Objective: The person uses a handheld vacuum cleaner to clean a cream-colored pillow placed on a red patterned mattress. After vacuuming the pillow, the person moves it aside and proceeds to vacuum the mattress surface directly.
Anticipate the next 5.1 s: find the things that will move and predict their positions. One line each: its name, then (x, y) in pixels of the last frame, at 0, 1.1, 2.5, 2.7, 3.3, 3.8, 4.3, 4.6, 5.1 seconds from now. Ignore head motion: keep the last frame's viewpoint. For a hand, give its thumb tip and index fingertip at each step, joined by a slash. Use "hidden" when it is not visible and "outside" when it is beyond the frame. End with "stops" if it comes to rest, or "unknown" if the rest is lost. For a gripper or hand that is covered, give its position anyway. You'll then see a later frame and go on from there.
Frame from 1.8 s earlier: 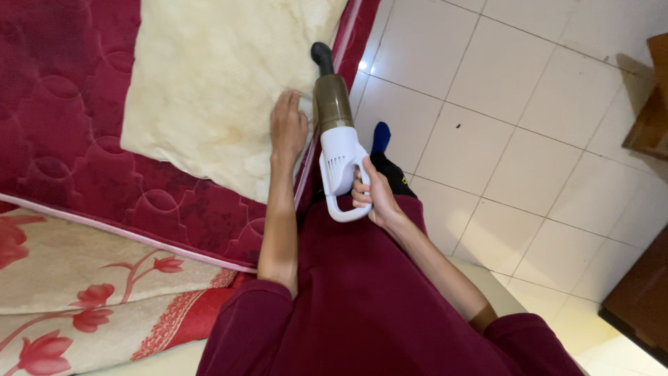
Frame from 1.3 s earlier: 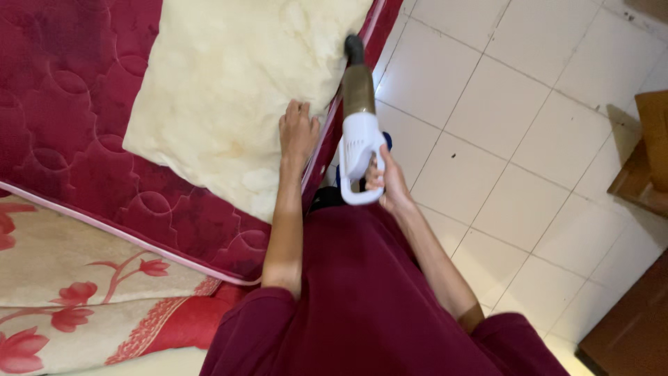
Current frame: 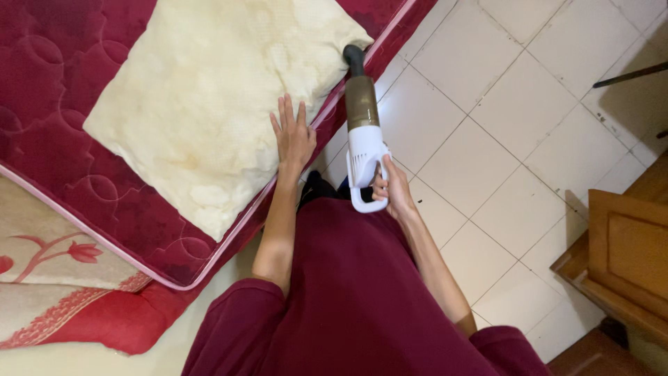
white and brown handheld vacuum cleaner: (364, 128) (355, 64) outside outside outside outside outside outside outside
left hand: (310, 129)/(302, 99) (316, 73)/(305, 39) (300, 29)/(278, 4) (303, 23)/(277, 2) (293, 8)/outside (266, 27)/(221, 15) (262, 25)/(208, 22) stops
right hand: (388, 156)/(378, 171) (382, 88)/(377, 102) outside outside outside outside outside outside outside

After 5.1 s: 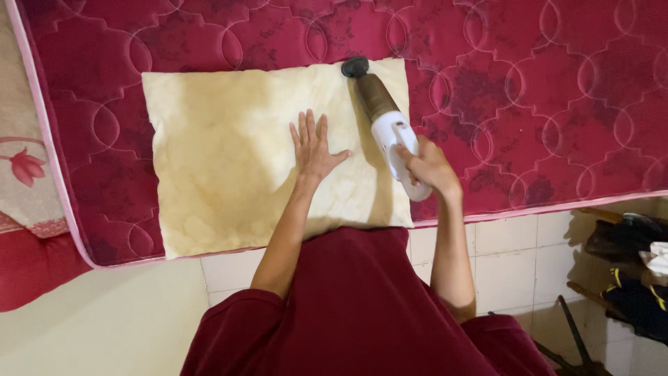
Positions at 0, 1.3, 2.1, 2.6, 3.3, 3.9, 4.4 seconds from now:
white and brown handheld vacuum cleaner: (387, 120) (358, 118) (338, 101) (335, 104) (318, 106) (307, 113) (285, 106)
left hand: (350, 154)/(321, 115) (328, 140)/(304, 109) (296, 131)/(277, 106) (297, 132)/(277, 105) (299, 135)/(278, 108) (281, 132)/(270, 116) (259, 129)/(237, 111)
right hand: (399, 147)/(405, 151) (373, 146)/(384, 147) (353, 123)/(365, 124) (353, 127)/(368, 129) (337, 129)/(351, 131) (327, 137)/(340, 136) (309, 124)/(326, 130)

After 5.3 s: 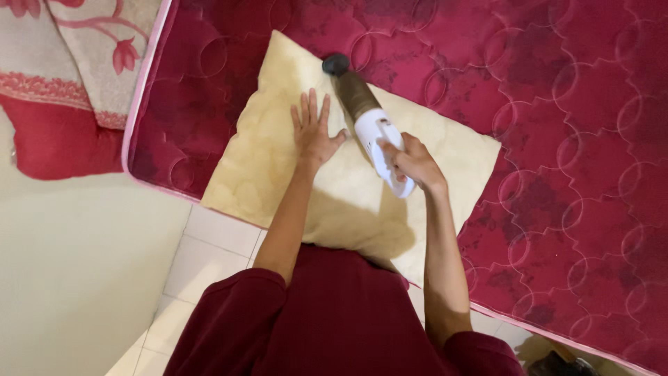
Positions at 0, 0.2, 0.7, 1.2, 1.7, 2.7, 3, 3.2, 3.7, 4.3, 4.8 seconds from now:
white and brown handheld vacuum cleaner: (369, 118) (362, 105) (356, 120) (342, 95) (318, 84) (357, 143) (411, 189) (463, 207) (520, 236) (514, 242) (528, 250)
left hand: (348, 132)/(327, 91) (348, 131)/(328, 91) (326, 115)/(302, 81) (325, 111)/(302, 80) (325, 117)/(303, 90) (316, 129)/(303, 104) (370, 174)/(367, 146) (434, 212)/(441, 187) (487, 250)/(495, 228) (481, 241)/(490, 223) (417, 175)/(419, 153)
right hand: (381, 143)/(390, 153) (372, 129)/(378, 140) (371, 146)/(378, 156) (355, 118)/(362, 127) (329, 104)/(340, 113) (363, 182)/(372, 181) (408, 234)/(412, 230) (449, 252)/(451, 251) (502, 261)/(501, 266) (506, 275)/(522, 278) (467, 217)/(488, 219)

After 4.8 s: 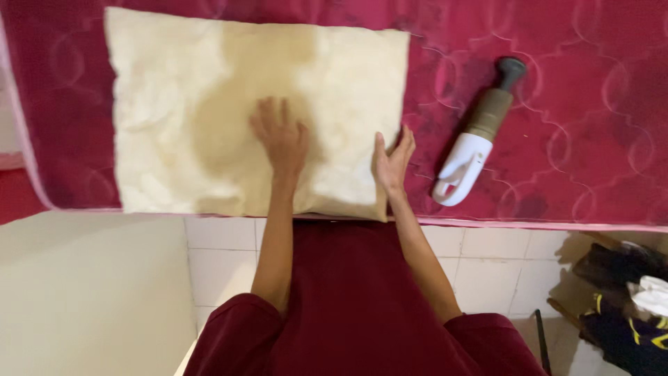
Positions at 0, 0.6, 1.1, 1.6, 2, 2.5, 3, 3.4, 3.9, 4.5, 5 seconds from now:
cream-colored pillow: (256, 119) (272, 141) (180, 139) (91, 127) (94, 132) (134, 112) (81, 100) outside outside outside (37, 48)
left hand: (301, 122)/(286, 100) (190, 131)/(138, 122) (93, 147)/(66, 139) (87, 220)/(73, 233) (83, 206)/(52, 228) (100, 91)/(48, 65) (49, 82)/(5, 64) outside outside outside (205, 121)/(189, 108)
right hand: (379, 136)/(408, 127) (384, 142)/(413, 142) (327, 112)/(338, 102) (156, 22)/outside (196, 23)/outside (231, 132)/(276, 129) (201, 108)/(210, 86) outside outside outside (233, 122)/(238, 99)

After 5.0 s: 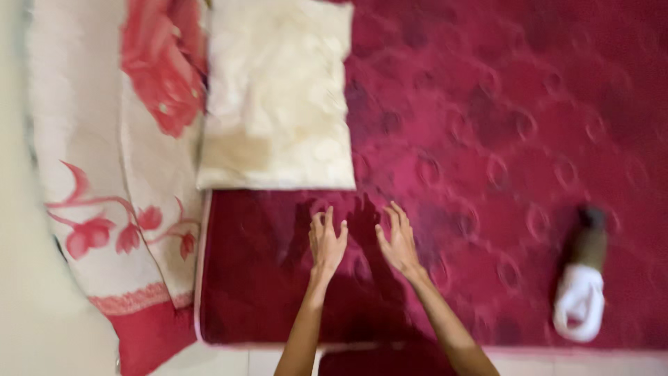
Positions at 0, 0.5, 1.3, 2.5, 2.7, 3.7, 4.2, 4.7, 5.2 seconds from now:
white and brown handheld vacuum cleaner: (583, 272) (583, 272) (593, 304) (448, 360) outside outside (415, 367) (398, 368) outside
left hand: (345, 223)/(330, 207) (350, 279)/(337, 264) (394, 337)/(383, 319) (353, 326)/(351, 306) (353, 325)/(350, 307) (356, 330)/(351, 311) (351, 325)/(346, 309) (354, 321)/(347, 301) (356, 315)/(348, 295)
right hand: (376, 229)/(385, 209) (459, 253)/(478, 240) (548, 319)/(552, 318) (435, 369)/(434, 367) outside outside (417, 373)/(415, 369) (399, 369)/(397, 368) outside

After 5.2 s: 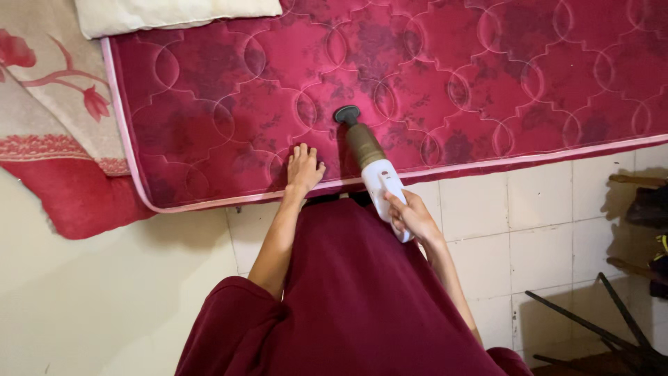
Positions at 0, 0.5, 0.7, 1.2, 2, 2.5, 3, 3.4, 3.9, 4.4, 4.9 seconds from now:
white and brown handheld vacuum cleaner: (376, 167) (361, 87) (383, 109) (377, 75) (386, 58) (395, 66) (390, 93) (349, 51) (371, 83) (390, 77) (409, 48)
left hand: (323, 164)/(313, 149) (329, 170)/(317, 156) (338, 161)/(328, 144) (345, 153)/(335, 132) (382, 95)/(375, 67) (395, 101)/(389, 65) (393, 123)/(381, 90) (351, 101)/(343, 75) (358, 117)/(361, 88) (365, 108)/(371, 86) (396, 88)/(391, 64)
right hand: (387, 194)/(388, 202) (370, 113)/(369, 120) (398, 136)/(396, 144) (390, 99)/(383, 106) (398, 84)/(392, 92) (406, 94)/(399, 99) (401, 122)/(397, 123) (355, 77)/(352, 83) (374, 112)/(366, 113) (379, 111)/(374, 106) (413, 81)/(406, 82)

